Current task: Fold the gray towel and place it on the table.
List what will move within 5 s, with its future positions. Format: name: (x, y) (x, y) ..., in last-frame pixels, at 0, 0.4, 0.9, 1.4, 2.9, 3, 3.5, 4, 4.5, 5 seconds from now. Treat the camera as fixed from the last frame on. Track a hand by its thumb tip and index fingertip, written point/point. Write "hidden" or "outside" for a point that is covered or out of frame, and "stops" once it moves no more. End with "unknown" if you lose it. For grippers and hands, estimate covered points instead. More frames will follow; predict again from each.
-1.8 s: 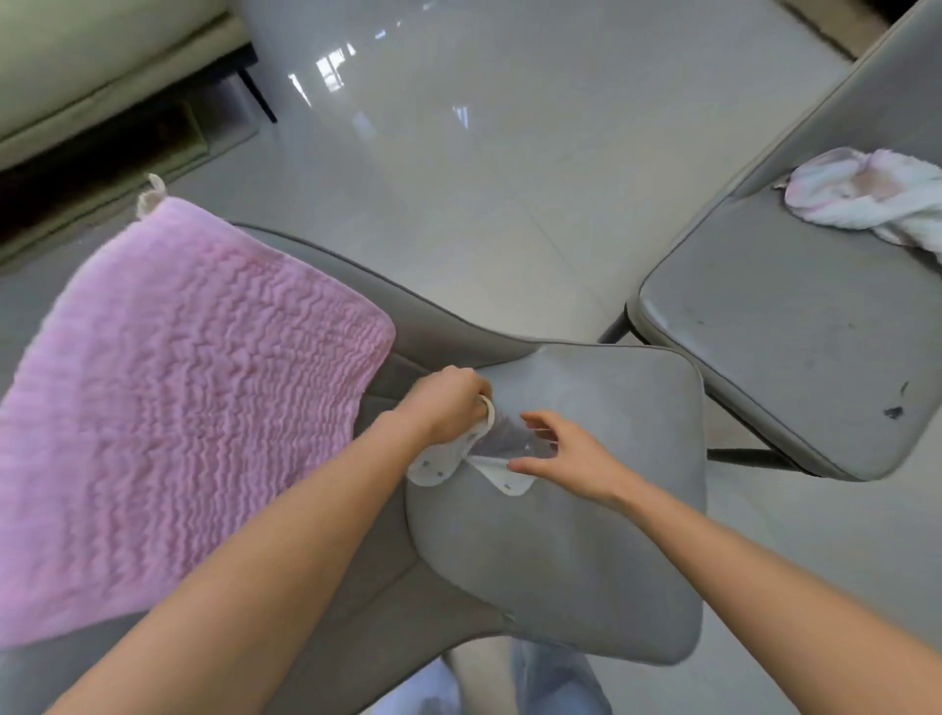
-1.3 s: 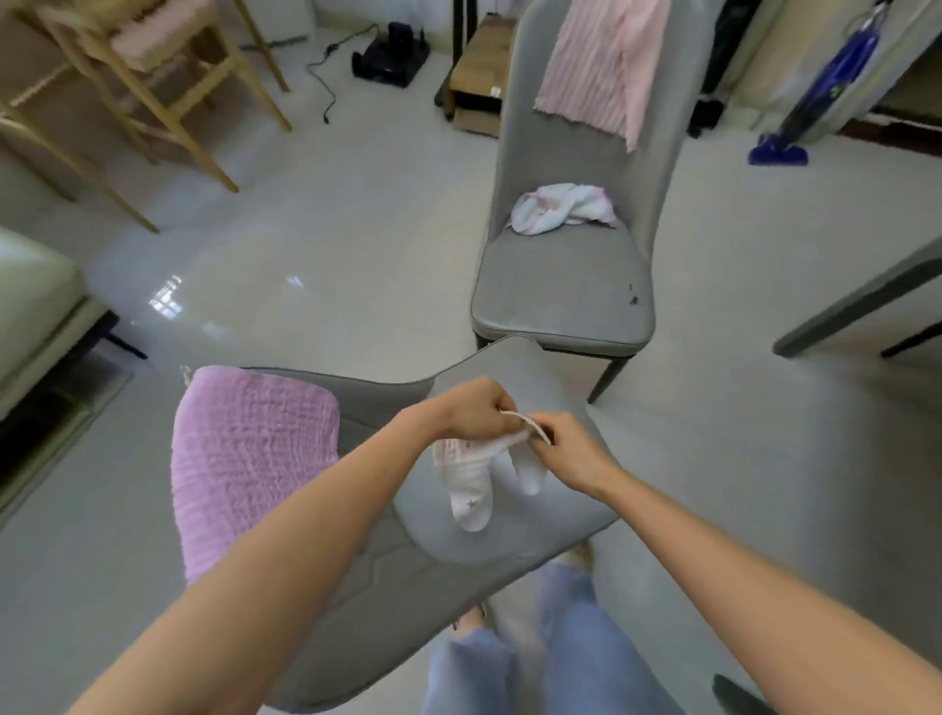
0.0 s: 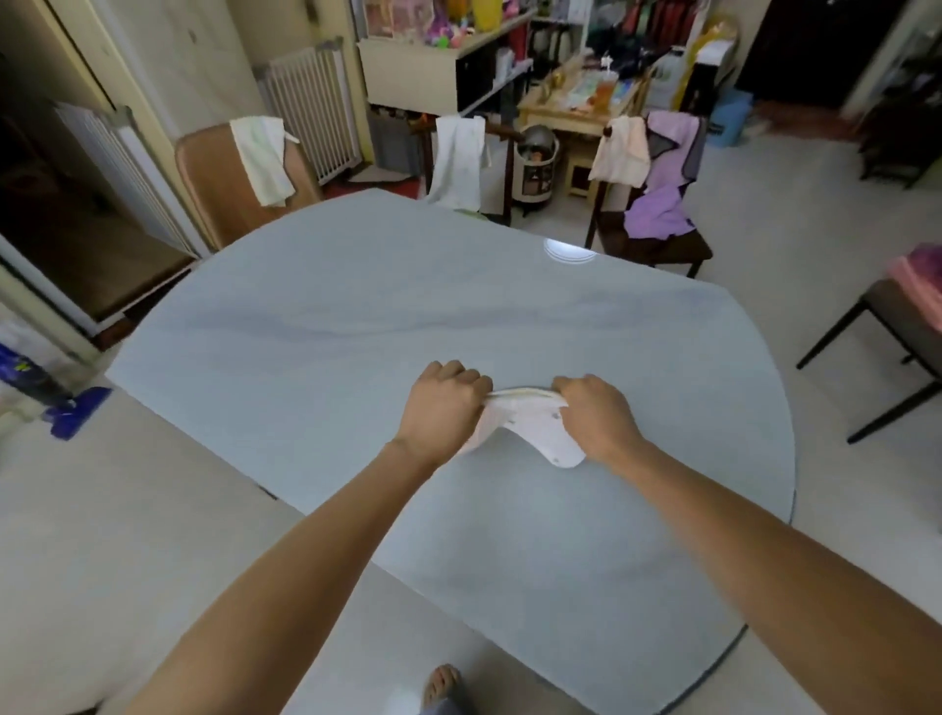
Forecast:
gray and white star-print towel: (523, 417) (483, 437) (479, 482) (484, 480) (488, 472) (490, 474) (483, 464) (482, 470) (493, 470) (493, 470)
left hand: (455, 413)/(467, 411) (447, 468)/(467, 458) (456, 539)/(474, 512) (475, 501)/(467, 503) (499, 499)/(507, 464) (498, 501)/(509, 467) (412, 442)/(409, 459) (416, 449)/(416, 451) (432, 464)/(433, 440) (466, 485)/(450, 447)
right hand: (567, 406)/(557, 399) (534, 484)/(514, 458) (533, 530)/(503, 512) (543, 461)/(541, 467) (542, 441)/(552, 449) (549, 441)/(556, 451) (481, 470)/(481, 453) (469, 472)/(479, 445) (463, 484)/(474, 454) (543, 470)/(559, 444)

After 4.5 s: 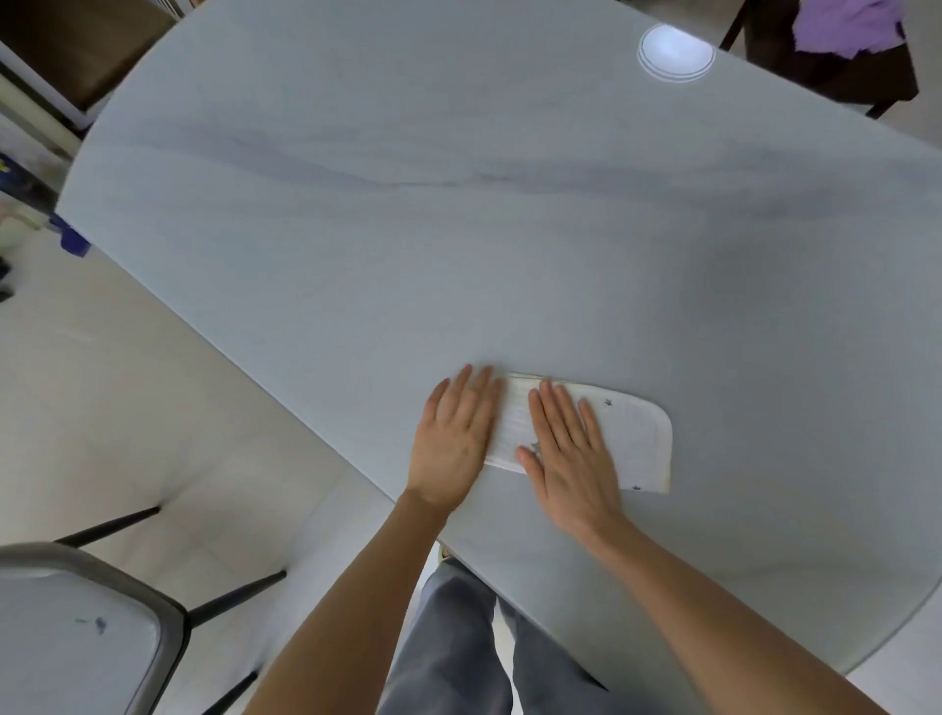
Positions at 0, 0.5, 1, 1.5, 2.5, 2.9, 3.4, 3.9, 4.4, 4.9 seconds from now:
gray and white star-print towel: (559, 433) (559, 433) (559, 433) (567, 424) (564, 412) (546, 426) (548, 430) (562, 439) (596, 414) (574, 434)
left hand: (488, 412)/(490, 377) (531, 448)/(512, 386) (560, 464)/(564, 381) (560, 466)/(565, 376) (540, 370)/(532, 409) (495, 406)/(494, 411) (505, 415)/(503, 390) (535, 403)/(524, 394) (548, 370)/(554, 375) (524, 406)/(526, 420)
right hand: (526, 442)/(542, 397) (639, 440)/(665, 404) (633, 440)/(679, 430) (640, 400)/(638, 416) (530, 414)/(524, 413) (595, 404)/(583, 377) (580, 397)/(582, 389) (601, 416)/(602, 406) (638, 368)/(650, 352) (631, 416)/(606, 383)

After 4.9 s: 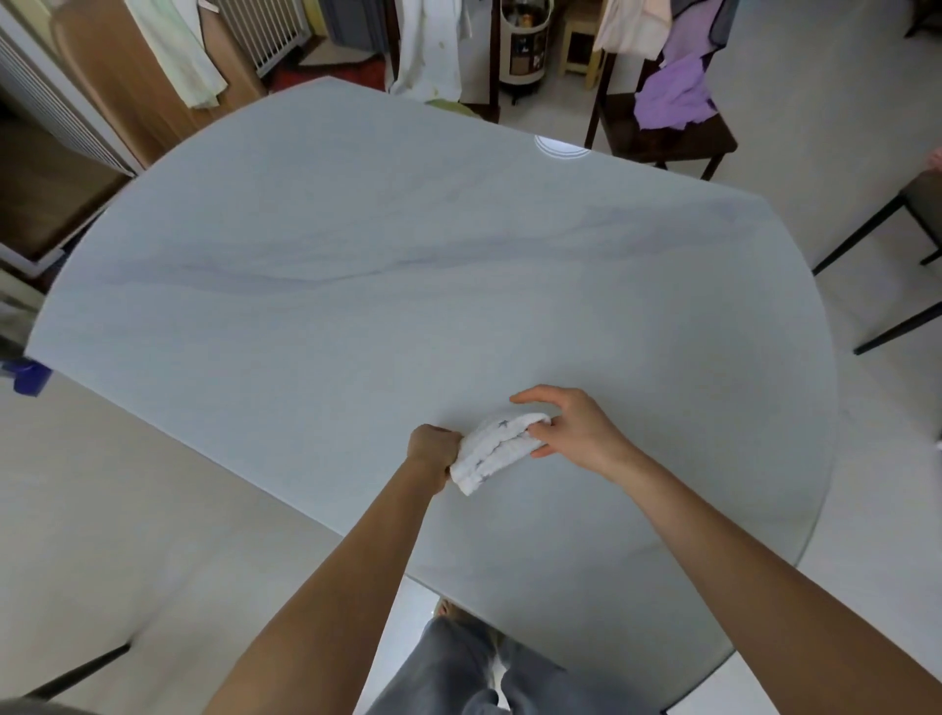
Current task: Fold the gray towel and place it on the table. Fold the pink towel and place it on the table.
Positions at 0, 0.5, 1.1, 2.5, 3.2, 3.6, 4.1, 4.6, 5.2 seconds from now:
gray and white star-print towel: (497, 450) (532, 472) (513, 480) stops
bright pink muslin towel: hidden hidden hidden hidden hidden hidden outside (228, 629) (318, 417)
left hand: (459, 438)/(461, 448) (515, 433)/(510, 413) (491, 483)/(509, 449) outside unknown
right hand: (534, 424)/(511, 402) (589, 526)/(571, 504) (574, 466)/(574, 426) outside unknown

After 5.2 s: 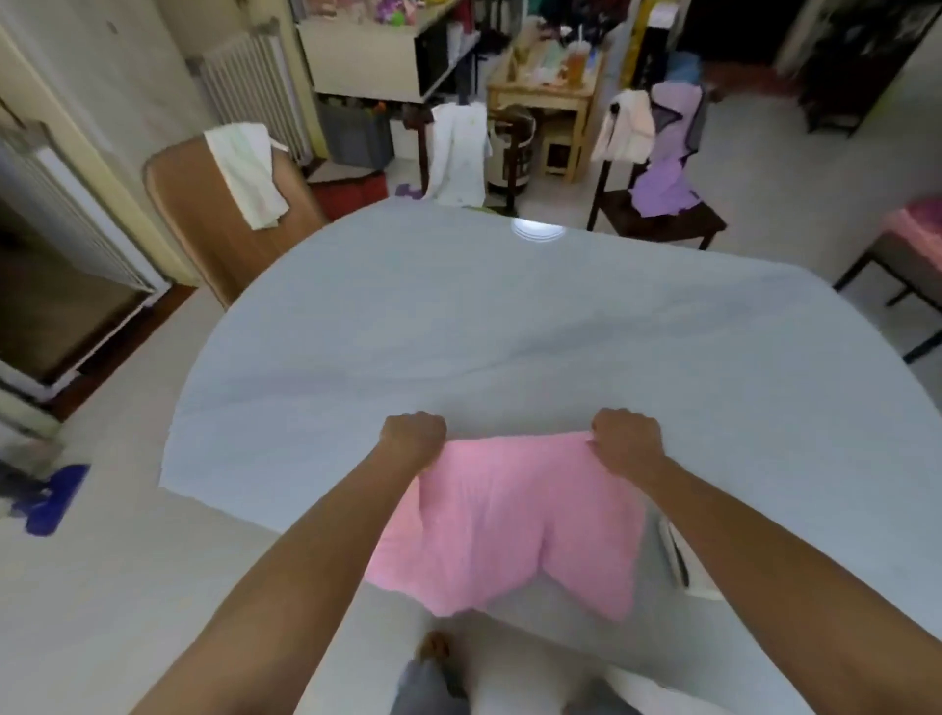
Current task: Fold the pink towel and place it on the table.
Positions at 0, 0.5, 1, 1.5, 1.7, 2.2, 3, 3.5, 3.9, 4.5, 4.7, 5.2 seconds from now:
bright pink muslin towel: (508, 513) (491, 344) (472, 423) (459, 435) (459, 435) (465, 433) (479, 429) (444, 429) (436, 429) (438, 432) (435, 427) (446, 435)
left hand: (419, 443)/(427, 439) (378, 290)/(382, 270) (376, 455)/(382, 427) (486, 430)/(484, 414) (542, 509)/(545, 486) (578, 549)/(584, 521) (520, 412)/(514, 419) (379, 438)/(371, 444) (363, 439)/(358, 453) (354, 448)/(357, 447) (386, 413)/(392, 389) (425, 463)/(454, 380)
right hand: (596, 433)/(601, 424) (602, 338)/(600, 340) (555, 502)/(554, 475) (587, 449)/(605, 446) (599, 414)/(617, 408) (610, 417)/(609, 407) (571, 372)/(571, 371) (449, 350)/(436, 346) (406, 362)/(411, 364) (408, 365)/(408, 360) (421, 370)/(424, 347) (511, 386)/(516, 387)

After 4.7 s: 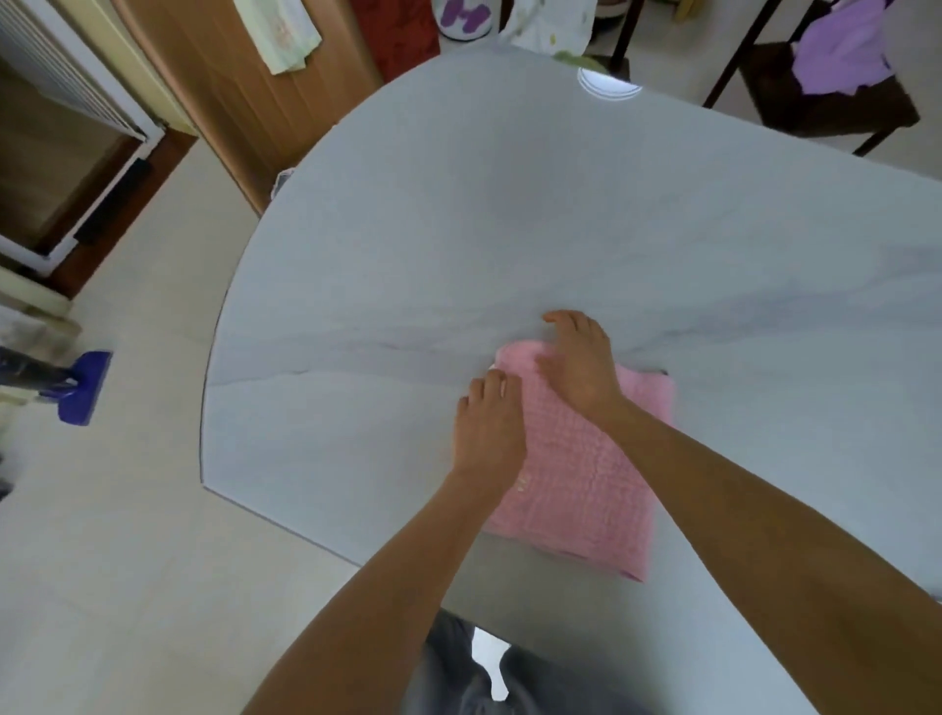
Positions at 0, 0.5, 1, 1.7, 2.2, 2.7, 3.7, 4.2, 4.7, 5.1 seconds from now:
bright pink muslin towel: (574, 457) (575, 453) (577, 452) (577, 452) (586, 455) (575, 461) (560, 492) (602, 504) (601, 497) (592, 480)
left hand: (503, 424)/(510, 387) (551, 494)/(591, 376) (557, 498)/(585, 390) (529, 436)/(536, 423) (514, 403)/(553, 406) (486, 416)/(496, 422) (596, 429)/(592, 420) (601, 435)/(597, 422) (570, 438)/(576, 433) (585, 422)/(606, 416)
right hand: (546, 357)/(549, 320) (668, 391)/(671, 390) (669, 470)/(690, 449) (570, 521)/(583, 491) (493, 522)/(502, 506) (548, 537)/(532, 491) (641, 556)/(628, 560) (712, 554)/(700, 527) (690, 530)/(682, 515) (636, 505)/(643, 474)

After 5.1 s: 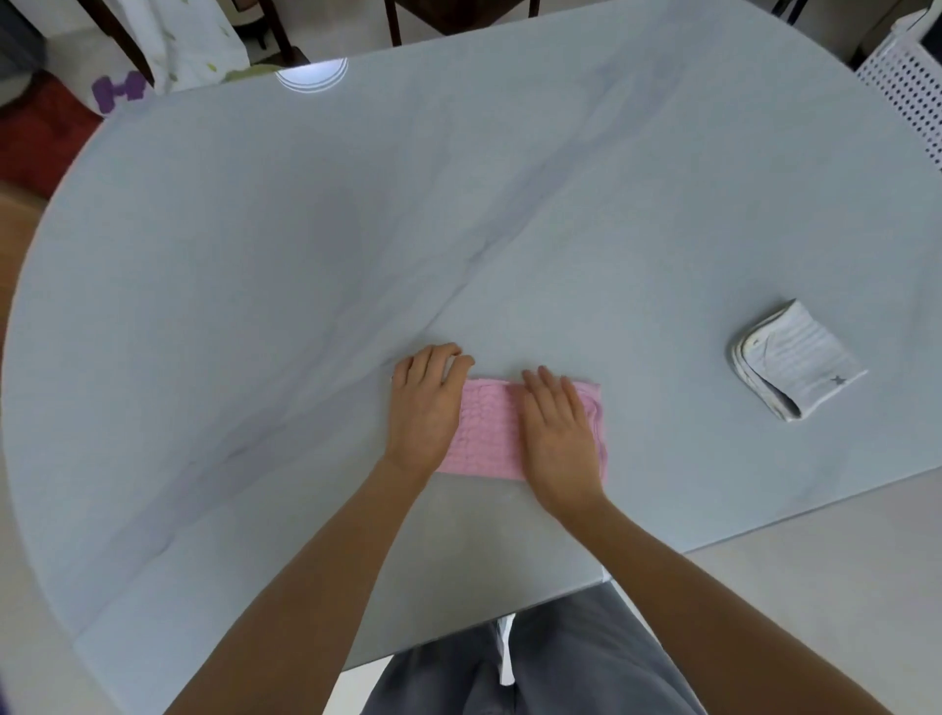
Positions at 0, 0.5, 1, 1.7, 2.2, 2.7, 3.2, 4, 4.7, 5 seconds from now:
bright pink muslin towel: (502, 427) (502, 427) (492, 423) (494, 416) (550, 422) (558, 429) (708, 388) (833, 351) (813, 350) (813, 350)
left hand: (452, 386)/(463, 368) (472, 426)/(456, 378) (409, 383)/(372, 398) (425, 372)/(435, 374) (599, 442)/(581, 395) (535, 392)/(503, 390) (685, 362)/(676, 335) (794, 325)/(785, 330) (843, 378)/(772, 322) (820, 427)/(749, 336)
right hand: (533, 418)/(524, 389) (499, 419)/(507, 370) (502, 417)/(507, 374) (496, 417)/(498, 375) (593, 382)/(586, 411) (584, 402)/(597, 397) (719, 369)/(693, 350) (817, 302)/(805, 290) (820, 331)/(806, 294) (799, 343)/(782, 304)

